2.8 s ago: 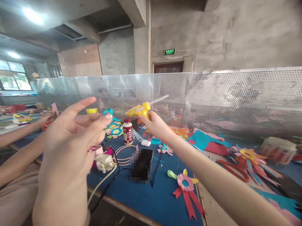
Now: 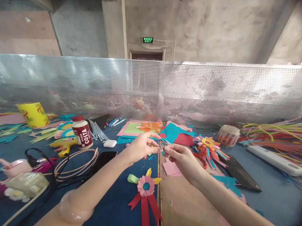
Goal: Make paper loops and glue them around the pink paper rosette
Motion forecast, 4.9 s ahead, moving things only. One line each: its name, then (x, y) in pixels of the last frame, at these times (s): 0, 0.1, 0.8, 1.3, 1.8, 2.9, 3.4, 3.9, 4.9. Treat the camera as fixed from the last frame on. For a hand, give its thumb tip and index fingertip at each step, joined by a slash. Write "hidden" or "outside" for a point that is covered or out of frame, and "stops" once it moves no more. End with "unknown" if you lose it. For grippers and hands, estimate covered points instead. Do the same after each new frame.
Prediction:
small blue paper loop: (162, 148) (162, 148) (162, 149) (162, 149) (162, 150) (163, 150) (162, 150) (160, 154) (164, 164)
left hand: (164, 150)/(160, 139) (163, 150)/(160, 140) (163, 149)/(160, 140) (162, 149)/(160, 140) (163, 150)/(160, 140) (163, 149)/(161, 139) (162, 151)/(159, 140) (159, 152)/(160, 146) (164, 161)/(166, 158)
right hand: (166, 148)/(165, 153) (166, 148)/(164, 153) (165, 150)/(163, 156) (165, 150)/(164, 155) (165, 150)/(164, 155) (165, 152)/(164, 154) (166, 150)/(163, 154) (171, 160)/(169, 155) (170, 165)/(166, 165)

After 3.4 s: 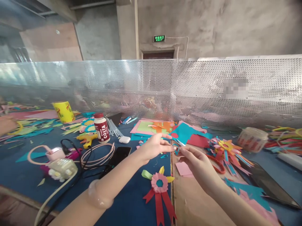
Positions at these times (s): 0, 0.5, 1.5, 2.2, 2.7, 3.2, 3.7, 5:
small blue paper loop: (176, 148) (175, 152) (178, 162) stops
left hand: (176, 149)/(173, 139) (174, 150)/(174, 145) (179, 159)/(181, 156) (178, 161)/(178, 158) (177, 162)/(179, 159) (178, 161)/(179, 159) (177, 161)/(182, 160) (177, 161)/(183, 160)
right hand: (181, 149)/(178, 153) (185, 159)/(184, 154) (185, 165)/(182, 164) (185, 166)/(181, 163) (186, 167)/(180, 164) (187, 168)/(180, 165) (187, 168)/(180, 165) (187, 167)/(181, 162)

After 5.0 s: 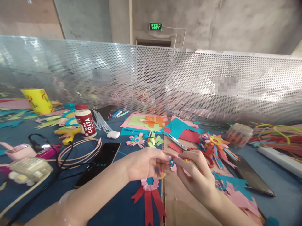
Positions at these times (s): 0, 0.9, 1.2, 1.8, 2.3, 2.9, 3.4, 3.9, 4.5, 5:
small blue paper loop: (171, 163) (171, 163) (171, 163) (176, 157) (173, 155) (173, 154) (174, 153) (175, 154) (174, 155) (173, 156)
left hand: (170, 159)/(175, 158) (171, 159)/(177, 158) (171, 159)/(176, 160) (176, 155)/(177, 153) (172, 154)/(173, 160) (170, 152)/(170, 157) (171, 154)/(171, 159) stops
right hand: (179, 165)/(174, 160) (178, 167)/(173, 165) (178, 167)/(173, 166) (182, 159)/(179, 157) (179, 156)/(177, 153) (181, 154)/(177, 152) (183, 149)/(178, 151) (181, 151)/(177, 153) (178, 153)/(177, 157) (178, 155)/(175, 156)

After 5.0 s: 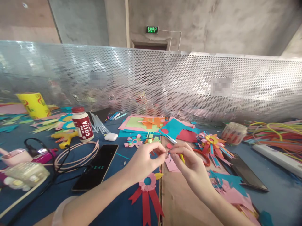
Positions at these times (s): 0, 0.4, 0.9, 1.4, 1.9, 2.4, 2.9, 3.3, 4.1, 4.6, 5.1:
small blue paper loop: (169, 156) (169, 156) (169, 156) (169, 156) (171, 157) (171, 158) (167, 151) (167, 152) (164, 146) (165, 149) (170, 150)
left hand: (166, 154)/(168, 159) (167, 154)/(168, 159) (168, 154)/(169, 159) (168, 153)/(170, 158) (170, 156)/(171, 159) (167, 148)/(173, 159) (167, 148)/(168, 162) (168, 151)/(166, 160) (163, 147)/(160, 156) (165, 148)/(166, 153) (167, 154)/(169, 159)

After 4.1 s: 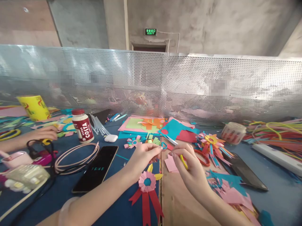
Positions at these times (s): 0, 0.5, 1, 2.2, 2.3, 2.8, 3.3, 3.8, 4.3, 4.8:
small blue paper loop: (163, 146) (165, 149) (169, 150) (168, 153) (167, 153) (167, 155) (169, 158) (169, 155) (168, 152) (167, 152)
left hand: (162, 147)/(160, 157) (164, 149)/(165, 154) (167, 155)/(168, 160) (167, 156)/(167, 162) (166, 156)/(166, 161) (167, 158)/(168, 163) (169, 161)/(170, 167) (168, 160)/(169, 167) (167, 157)/(171, 161) (166, 156)/(168, 162)
right hand: (176, 157)/(172, 159) (173, 157)/(169, 157) (171, 152)/(168, 154) (172, 151)/(173, 158) (174, 150)/(172, 157) (167, 155)/(167, 158) (171, 152)/(167, 157) (176, 148)/(170, 157) (169, 154)/(168, 155) (172, 149)/(168, 155)

